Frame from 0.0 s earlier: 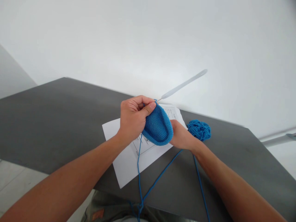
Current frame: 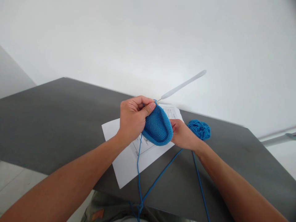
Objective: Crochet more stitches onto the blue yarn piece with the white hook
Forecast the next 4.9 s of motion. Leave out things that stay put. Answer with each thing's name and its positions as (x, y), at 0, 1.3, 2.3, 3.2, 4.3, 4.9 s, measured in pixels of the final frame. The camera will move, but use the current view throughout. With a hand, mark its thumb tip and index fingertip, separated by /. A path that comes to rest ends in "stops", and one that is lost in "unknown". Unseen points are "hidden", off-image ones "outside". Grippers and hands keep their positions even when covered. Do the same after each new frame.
blue crocheted piece: (158, 126) (173, 154) stops
white crochet hook: (181, 86) (185, 110) (198, 113) (204, 121) (207, 125) (209, 131)
orange stitch marker: hidden (181, 120) (179, 127) (180, 130) stops
left hand: (160, 104)/(157, 106) (175, 133)/(174, 135) (172, 129)/(171, 133) (172, 130)/(175, 135) stops
right hand: (154, 137)/(161, 134) (180, 121)/(184, 119) (172, 133)/(179, 130) (174, 139)/(181, 134) (175, 135)/(183, 133) (175, 135)/(183, 132)

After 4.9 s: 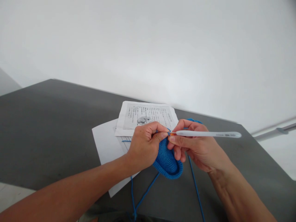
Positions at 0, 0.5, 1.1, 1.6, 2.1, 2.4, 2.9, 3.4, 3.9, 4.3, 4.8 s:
blue crocheted piece: (167, 160) (167, 158) (165, 154) (165, 156) (166, 157) (166, 156) (166, 153) stops
white crochet hook: (203, 134) (203, 133) (198, 132) (200, 131) (201, 129) (201, 130) (205, 137) (206, 139) (208, 142) (209, 141) (206, 133)
orange stitch marker: (172, 134) (172, 132) (171, 132) (170, 133) (170, 133) (171, 132) (172, 129) stops
left hand: (165, 133)/(168, 138) (164, 132)/(167, 136) (162, 130)/(166, 135) (164, 132)/(166, 136) (165, 131)/(165, 135) (165, 130)/(165, 135) (165, 128)/(170, 133) (167, 128)/(173, 131) (167, 129)/(176, 132) (168, 131)/(176, 133) (166, 128)/(172, 131)
right hand: (166, 141)/(176, 136) (166, 136)/(176, 134) (165, 134)/(170, 131) (169, 133)/(173, 137) (169, 133)/(174, 136) (170, 131)/(174, 133) (173, 128)/(176, 131) (176, 126)/(177, 132) stops

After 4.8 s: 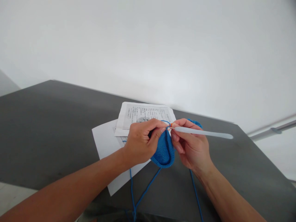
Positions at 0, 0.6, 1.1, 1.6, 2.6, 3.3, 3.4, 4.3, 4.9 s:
blue crocheted piece: (163, 150) (163, 152) (162, 152) (162, 150) (160, 152) (160, 155) (160, 155) (157, 151) (157, 152)
white crochet hook: (200, 132) (194, 133) (194, 134) (195, 136) (192, 135) (193, 128) (193, 127) (192, 136) (191, 135)
left hand: (163, 128)/(169, 131) (163, 128)/(166, 130) (163, 128)/(165, 131) (163, 128)/(165, 131) (166, 131)/(166, 126) (171, 136)/(168, 115) (170, 136)/(167, 115) (167, 135)/(166, 116) (166, 134)/(165, 118)
right hand: (172, 125)/(174, 129) (169, 131)/(171, 123) (167, 133)/(167, 128) (163, 135)/(168, 128) (171, 127)/(172, 128) (178, 125)/(181, 125) (183, 123)/(181, 124) (164, 136)/(168, 127) (165, 133)/(165, 128)

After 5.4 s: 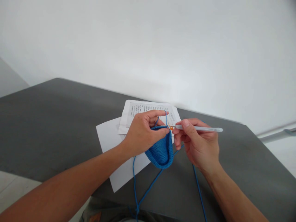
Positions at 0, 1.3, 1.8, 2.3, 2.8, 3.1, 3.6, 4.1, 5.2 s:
blue crocheted piece: (161, 150) (159, 148) (158, 146) (158, 145) (162, 142) (161, 143) (161, 144) (155, 137) (155, 134)
white crochet hook: (195, 128) (204, 138) (199, 142) (195, 146) (196, 137) (195, 140) (196, 145) (175, 151) (182, 143)
orange stitch marker: (171, 128) (169, 128) (168, 126) (167, 124) (172, 122) (172, 123) (173, 124) (169, 122) (170, 119)
left hand: (171, 132)/(169, 114) (169, 130)/(167, 115) (166, 127)/(166, 115) (166, 126)/(165, 114) (170, 128)/(167, 111) (171, 125)/(166, 110) (173, 130)/(169, 108) (173, 120)/(165, 106) (170, 123)/(164, 101)
right hand: (182, 121)/(178, 126) (178, 136)/(177, 134) (174, 136)/(172, 133) (170, 137)/(169, 131) (172, 130)/(173, 125) (176, 132)/(177, 124) (178, 133)/(177, 127) (164, 136)/(161, 128) (168, 136)/(173, 122)

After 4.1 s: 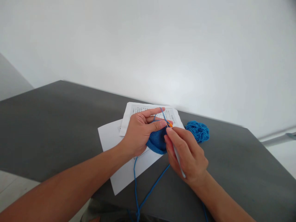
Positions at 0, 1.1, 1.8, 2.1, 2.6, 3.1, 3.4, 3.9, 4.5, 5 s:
blue crocheted piece: (157, 140) (157, 137) (156, 138) (153, 138) (151, 139) (149, 145) (149, 146) (149, 145) (148, 147) (156, 143)
white crochet hook: (176, 154) (183, 146) (183, 146) (179, 149) (191, 145) (201, 144) (201, 143) (198, 145) (204, 145) (190, 134)
orange stitch marker: (170, 125) (172, 122) (168, 120) (165, 121) (165, 128) (168, 135) (168, 136) (167, 133) (168, 138) (170, 131)
left hand: (174, 123)/(167, 109) (171, 126)/(165, 104) (166, 121)/(161, 105) (163, 122)/(160, 108) (163, 127)/(165, 113) (163, 136)/(169, 121) (164, 136)/(170, 121) (164, 133)/(169, 119) (164, 138)/(172, 125) (169, 130)/(170, 114)
right hand: (166, 139)/(163, 131) (169, 139)/(175, 126) (171, 137)/(168, 131) (174, 143)/(164, 139) (177, 140)/(173, 136) (181, 140)/(181, 138) (181, 139)/(182, 138) (180, 140)/(178, 139) (185, 142)/(186, 141) (181, 125)/(178, 124)

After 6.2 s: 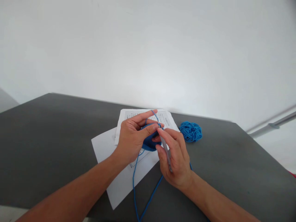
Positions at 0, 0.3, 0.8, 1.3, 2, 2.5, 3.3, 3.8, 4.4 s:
blue crocheted piece: (150, 139) (148, 139) (147, 143) (147, 145) (145, 150) (142, 149) (138, 155) (136, 156) (142, 155)
white crochet hook: (166, 149) (168, 145) (173, 145) (180, 143) (187, 143) (188, 143) (191, 143) (190, 146) (181, 136)
orange stitch marker: (158, 131) (158, 130) (158, 130) (159, 132) (159, 133) (157, 134) (156, 143) (155, 147) (159, 142)
left hand: (162, 125)/(157, 112) (161, 126)/(156, 110) (159, 126)/(156, 112) (160, 128)/(159, 115) (160, 132)/(159, 120) (159, 133)/(157, 122) (157, 141)/(158, 131) (155, 144)/(157, 136) (158, 141)/(159, 131)
right hand: (159, 147)/(158, 128) (160, 149)/(164, 129) (160, 145)/(163, 130) (168, 140)/(166, 131) (174, 141)/(172, 133) (177, 141)/(174, 135) (179, 142)/(174, 138) (178, 147)/(173, 143) (183, 131)/(177, 133)

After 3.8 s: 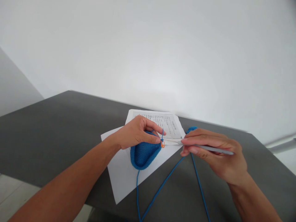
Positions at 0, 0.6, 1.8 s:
blue crocheted piece: (144, 152) (151, 151) (163, 152)
white crochet hook: (200, 146) (191, 137) (191, 137)
orange stitch marker: (163, 145) (167, 141) (175, 134)
left hand: (163, 142)/(165, 135) (167, 139)/(168, 130) (174, 138)/(173, 132)
right hand: (187, 147)/(183, 142) (193, 132)/(186, 134) (190, 132)/(183, 129)

